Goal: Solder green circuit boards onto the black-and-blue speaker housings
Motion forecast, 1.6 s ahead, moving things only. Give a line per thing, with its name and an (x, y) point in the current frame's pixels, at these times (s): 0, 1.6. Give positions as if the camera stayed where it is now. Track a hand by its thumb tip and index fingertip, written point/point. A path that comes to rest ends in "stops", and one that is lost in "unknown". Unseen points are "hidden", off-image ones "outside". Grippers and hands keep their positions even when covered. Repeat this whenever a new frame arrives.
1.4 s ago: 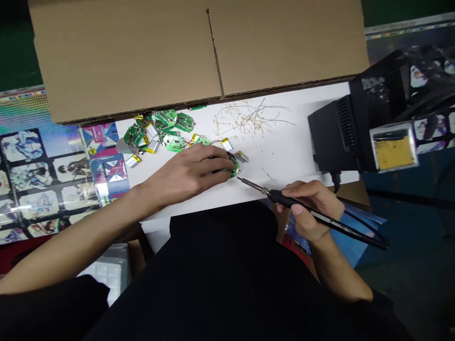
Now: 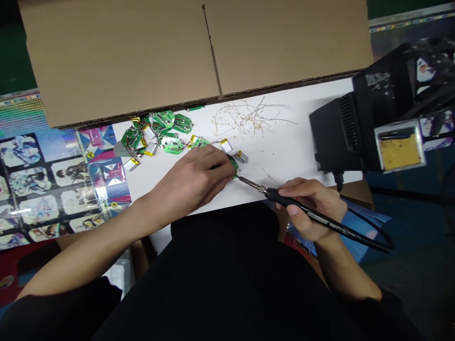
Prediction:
black soldering iron: (285, 200) (301, 197)
right hand: (282, 203)/(280, 195) (305, 202)/(302, 192)

